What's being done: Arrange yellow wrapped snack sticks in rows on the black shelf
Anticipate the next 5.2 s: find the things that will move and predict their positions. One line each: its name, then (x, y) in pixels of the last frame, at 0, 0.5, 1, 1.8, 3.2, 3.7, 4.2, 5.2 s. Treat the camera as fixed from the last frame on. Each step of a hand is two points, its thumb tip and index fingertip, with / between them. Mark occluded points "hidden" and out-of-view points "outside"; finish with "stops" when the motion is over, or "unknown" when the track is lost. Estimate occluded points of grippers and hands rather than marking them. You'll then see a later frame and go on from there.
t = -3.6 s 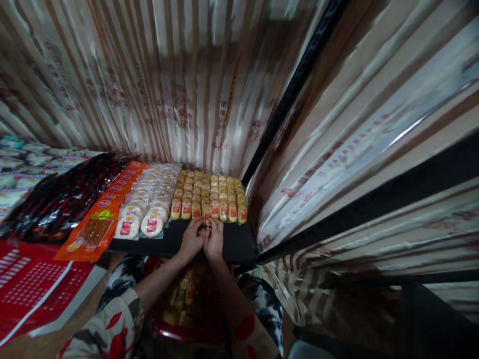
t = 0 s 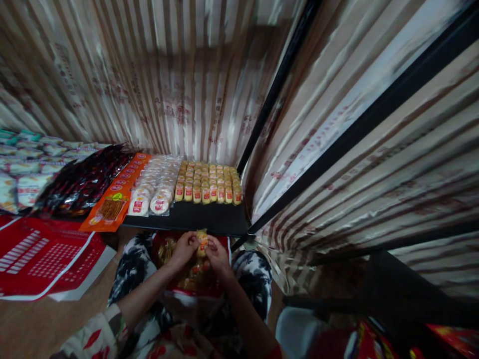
yellow wrapped snack stick: (202, 241) (214, 219) (217, 200) stops
left hand: (199, 241)/(200, 237) (210, 218)/(210, 212) (212, 211)/(214, 203) (211, 212)/(217, 205) (188, 254)/(191, 251) unknown
right hand: (204, 247)/(204, 237) (216, 228)/(217, 219) (219, 209)/(221, 202) (218, 206)/(219, 203) (196, 248)/(192, 246) unknown

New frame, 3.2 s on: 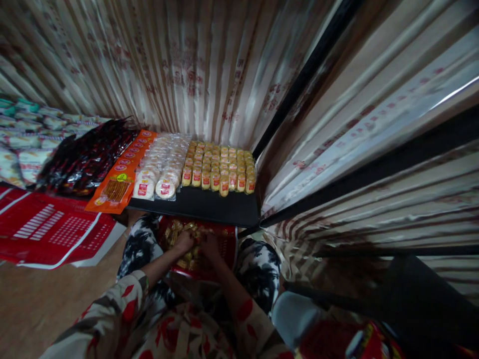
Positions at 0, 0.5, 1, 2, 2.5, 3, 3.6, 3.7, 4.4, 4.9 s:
yellow wrapped snack stick: hidden hidden hidden (205, 236) (217, 233) (222, 229) (231, 210) (234, 204) (234, 186) (233, 186)

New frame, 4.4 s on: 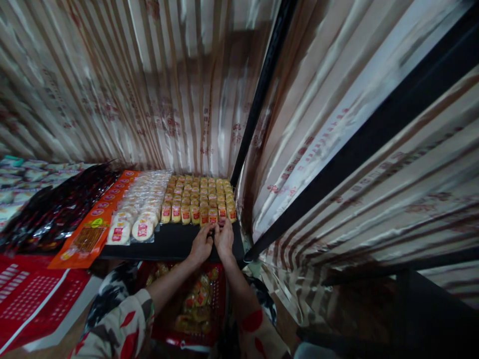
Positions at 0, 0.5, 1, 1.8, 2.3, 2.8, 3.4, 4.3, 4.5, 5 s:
yellow wrapped snack stick: hidden hidden hidden hidden hidden hidden (194, 279) (205, 252) (209, 245) (222, 227)
left hand: (208, 240)/(216, 227) (203, 235)/(208, 225) (201, 237)/(209, 234) (193, 288)/(193, 288) (197, 273)/(199, 277) (192, 273)/(191, 271) (189, 285)/(190, 272) (200, 253)/(197, 244) (204, 245)/(204, 233) (219, 231)/(218, 218)
right hand: (218, 225)/(218, 219) (217, 230)/(213, 222) (217, 233)/(209, 225) unknown

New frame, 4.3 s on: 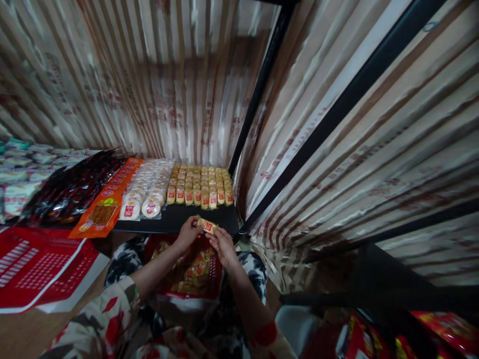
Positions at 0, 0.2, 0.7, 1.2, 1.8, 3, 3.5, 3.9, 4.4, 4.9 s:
yellow wrapped snack stick: (207, 226) (211, 221) (222, 207) (223, 201) stops
yellow wrapped snack stick: hidden hidden hidden hidden hidden hidden hidden hidden (189, 251) (201, 238)
left hand: (204, 225)/(201, 219) (207, 220)/(207, 211) (219, 209)/(219, 199) (219, 210)/(223, 205) (216, 214)/(222, 210) (181, 261)/(182, 260) (179, 261)/(181, 262) (182, 254)/(182, 251) (186, 243)/(186, 245) (197, 236)/(200, 229)
right hand: (213, 228)/(214, 229) (216, 229)/(220, 222) (223, 217)/(228, 207) (223, 208)/(226, 204) (224, 210)/(224, 203) unknown

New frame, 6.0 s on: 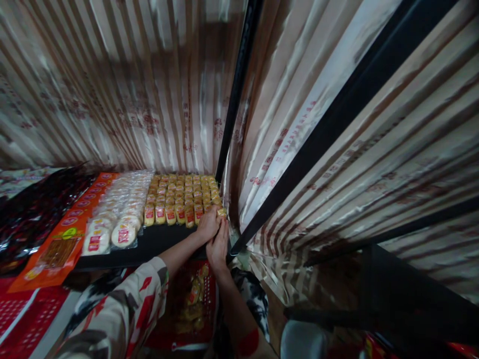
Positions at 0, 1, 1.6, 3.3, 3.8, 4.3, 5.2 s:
yellow wrapped snack stick: hidden hidden hidden hidden (183, 279) (186, 277) (211, 229)
left hand: (219, 217)/(220, 210) (217, 222)/(223, 219) (193, 260)/(203, 257) (178, 289)/(178, 284) (172, 284)/(173, 274) (176, 284)/(178, 273) (205, 234)/(206, 225)
right hand: (213, 233)/(223, 219) (212, 233)/(215, 219) (212, 242)/(210, 229) (187, 275)/(185, 274) unknown

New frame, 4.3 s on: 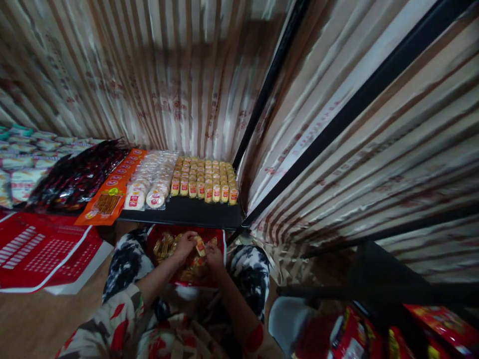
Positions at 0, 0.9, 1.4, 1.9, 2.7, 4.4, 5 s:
yellow wrapped snack stick: (199, 244) (227, 208) (227, 200) stops
left hand: (195, 243)/(198, 235) (223, 208)/(225, 201) (225, 199)/(225, 194) (225, 199)/(223, 193) (220, 205)/(225, 203) unknown
right hand: (203, 244)/(202, 247) (228, 220)/(232, 208) (228, 214)/(231, 203) (229, 212)/(230, 201) (227, 213)/(226, 201) (202, 245)/(198, 247) (208, 250)/(202, 251)

